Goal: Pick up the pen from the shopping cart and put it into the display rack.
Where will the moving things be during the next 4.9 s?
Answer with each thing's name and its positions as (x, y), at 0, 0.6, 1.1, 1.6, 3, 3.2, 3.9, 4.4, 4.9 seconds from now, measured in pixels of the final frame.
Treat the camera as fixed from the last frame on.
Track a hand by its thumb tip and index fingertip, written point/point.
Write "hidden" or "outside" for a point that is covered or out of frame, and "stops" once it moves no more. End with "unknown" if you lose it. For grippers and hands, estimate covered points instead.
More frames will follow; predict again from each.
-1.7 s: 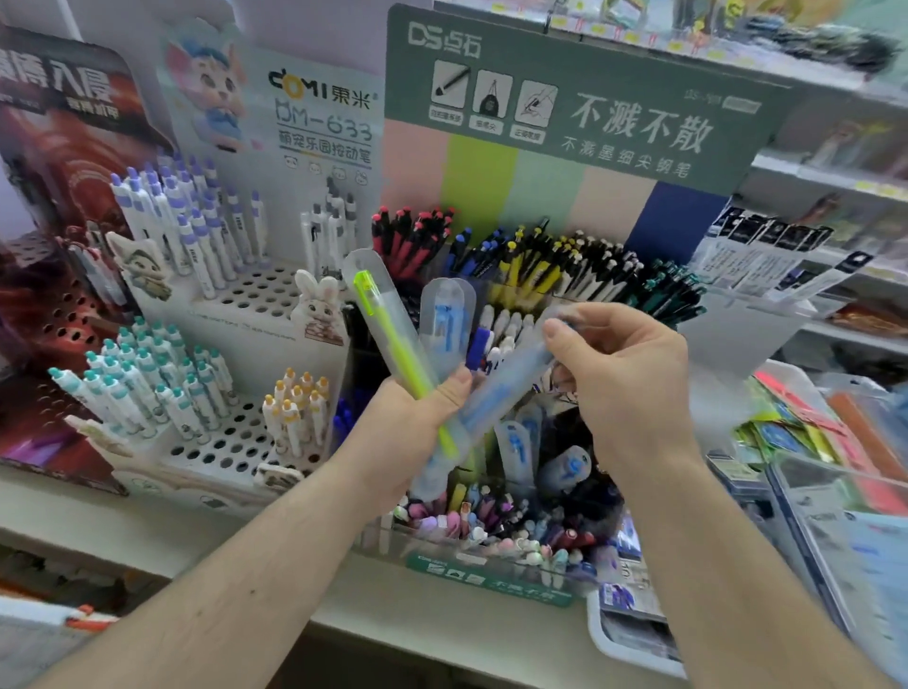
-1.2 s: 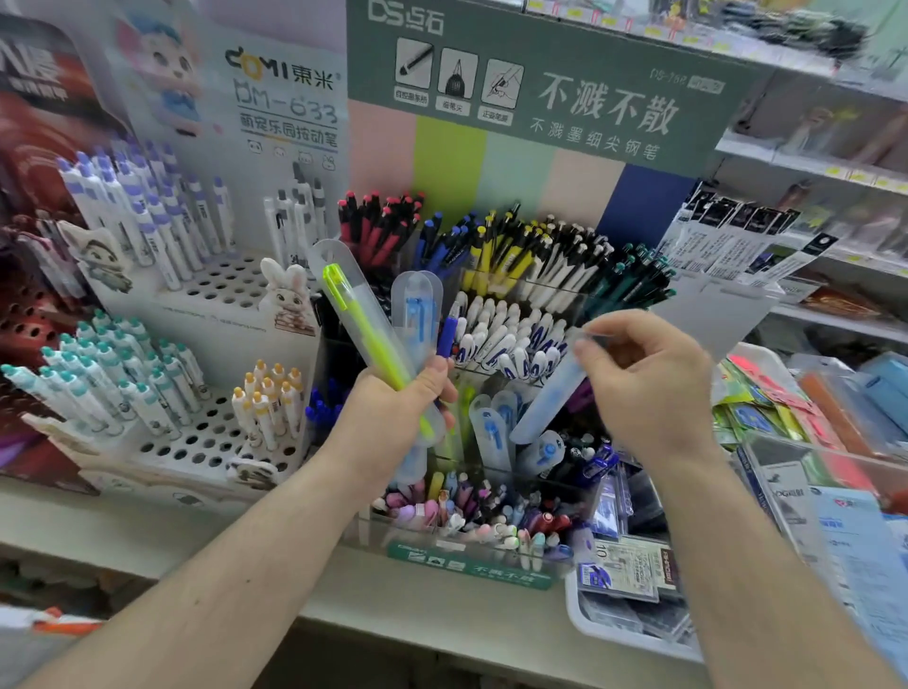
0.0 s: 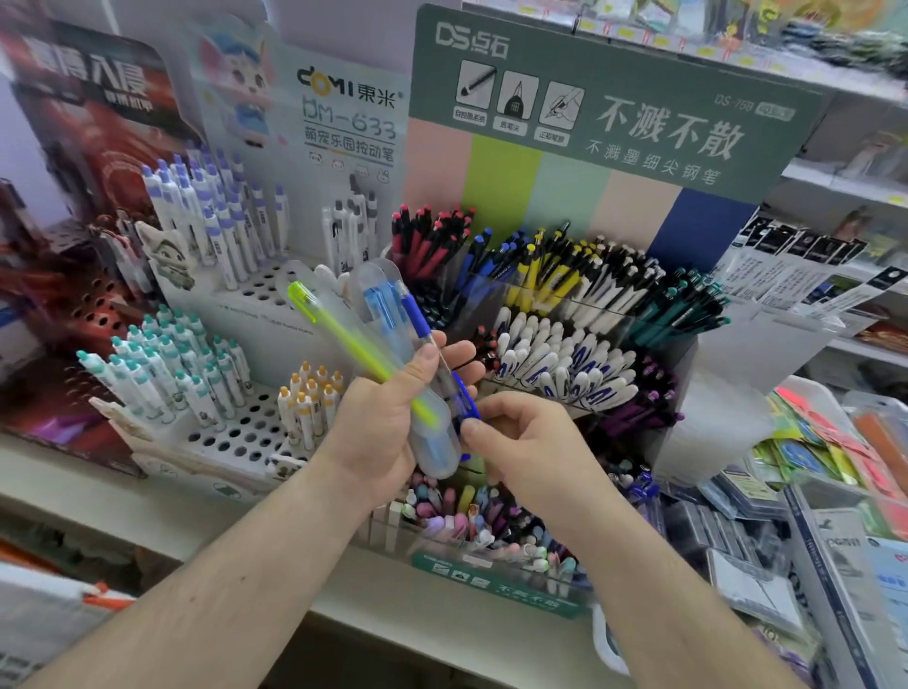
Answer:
dark blue pen: (440, 358) (471, 388) (432, 422) hidden hidden hidden hidden hidden hidden
neon green pen in clear case: (366, 355) (265, 338) (312, 339) (356, 340) (512, 405) (502, 414) (506, 410) (494, 436) hidden
light blue pen in clear case: (397, 330) (301, 330) (351, 344) (392, 349) (436, 370) (431, 366) (438, 368) (440, 376) (478, 410)
left hand: (431, 349)/(446, 334) (339, 344)/(346, 342) (379, 369)/(389, 364) (413, 385)/(418, 383) (463, 396)/(454, 393) (455, 393)/(454, 395) (458, 396)/(463, 397) (466, 396)/(472, 399) (503, 426)/(507, 428)
right hand: (463, 419)/(456, 418) (517, 378)/(504, 364) (451, 406)/(439, 412) (455, 373)/(444, 382) (543, 348)/(534, 358) (526, 358)/(514, 359) (526, 358)/(521, 373) (503, 403)/(497, 409) (504, 357)/(518, 374)

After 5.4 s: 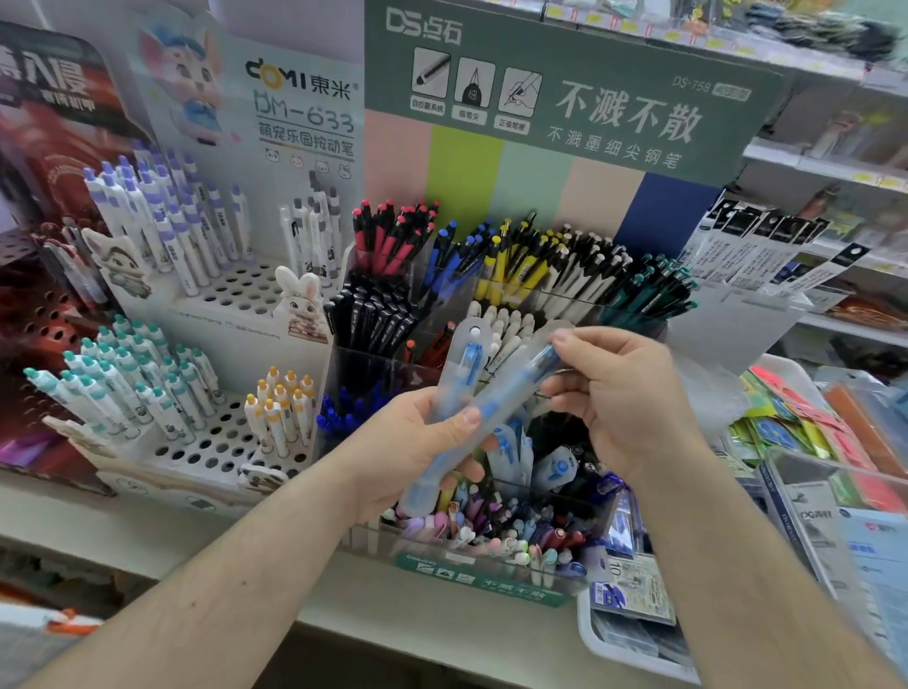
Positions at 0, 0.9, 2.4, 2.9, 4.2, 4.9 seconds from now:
light blue pen in clear case: (491, 409) (541, 429) hidden hidden hidden hidden
light blue pen in clear case: (457, 384) (449, 403) (658, 401) (591, 413) (542, 456) hidden
left hand: (483, 408)/(494, 417) (471, 372)/(485, 406) (552, 479)/(562, 475) (521, 451)/(539, 453) (516, 453)/(535, 427) (277, 651)/(271, 581)
right hand: (552, 336)/(541, 344) (551, 385)/(545, 401) (762, 318)/(762, 331) (625, 351)/(622, 370) (550, 414)/(551, 408) (296, 633)/(286, 641)

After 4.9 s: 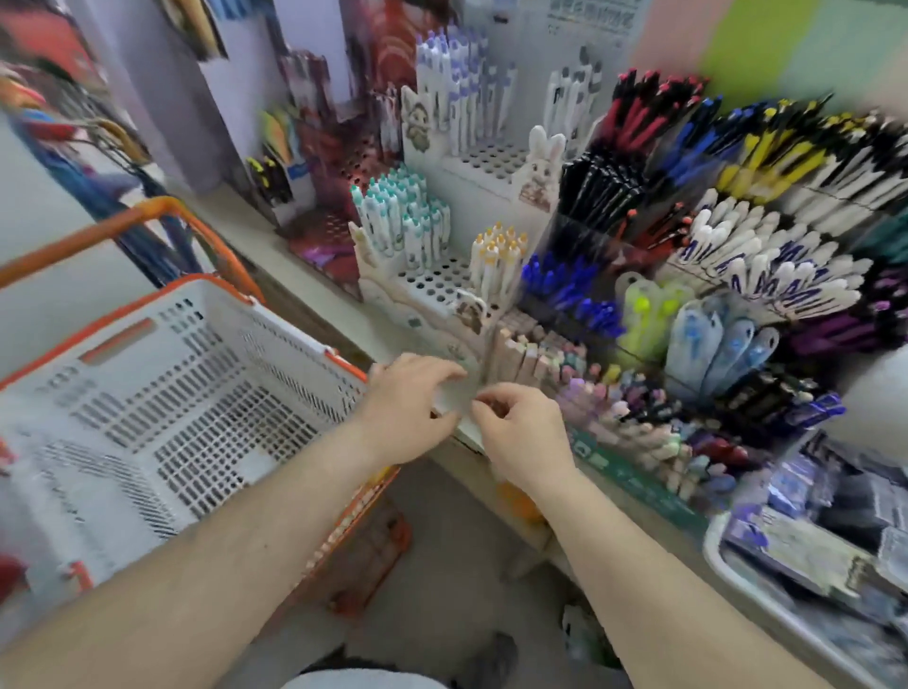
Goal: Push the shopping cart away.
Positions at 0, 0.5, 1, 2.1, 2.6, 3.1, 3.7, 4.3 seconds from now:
orange shopping cart with white basket: (184, 419) (101, 505) (89, 601) outside outside hidden hidden hidden
left hand: (459, 409)/(464, 368) (250, 612)/(264, 589) outside (290, 586)/(297, 465) outside outside unknown
right hand: (475, 402)/(466, 406) (257, 577)/(272, 529) (329, 624)/(344, 607) (292, 654)/(334, 613) outside outside unknown

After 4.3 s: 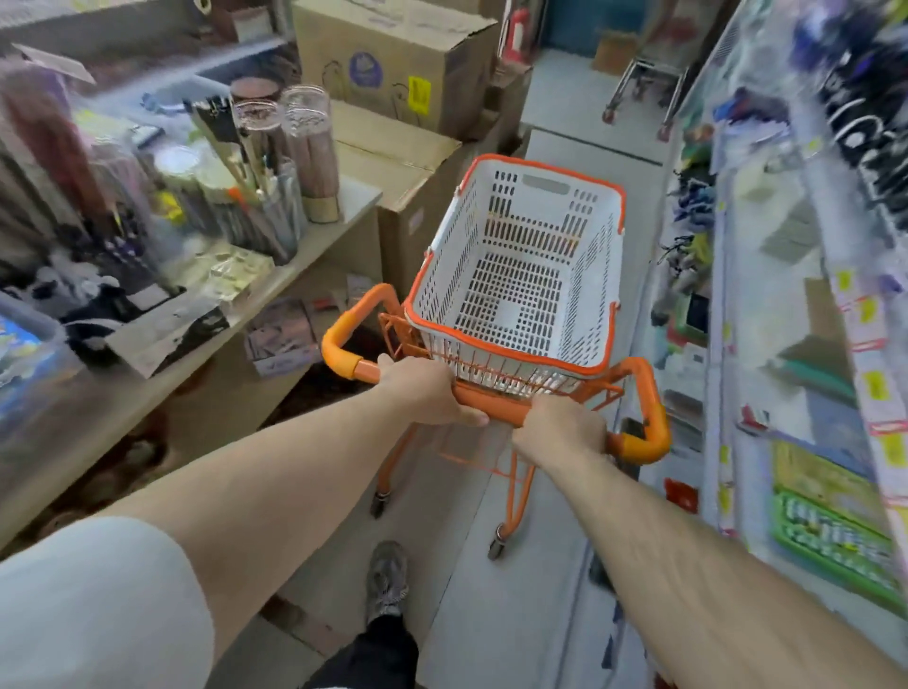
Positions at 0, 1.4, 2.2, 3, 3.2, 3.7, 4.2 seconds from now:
orange shopping cart with white basket: (514, 298) (615, 94) (632, 37) (628, 10) outside outside outside
left hand: (495, 416)/(454, 402) (603, 136)/(581, 150) (625, 76)/(614, 79) (624, 37)/(607, 49) (615, 30)/(600, 40) (596, 19)/(583, 31) (581, 15)/(569, 30)
right hand: (522, 424)/(532, 420) (612, 141)/(622, 155) (640, 74)/(651, 79) (641, 38)/(648, 36) (633, 28)/(638, 27) (613, 18)/(612, 17) (592, 9)/(588, 9)

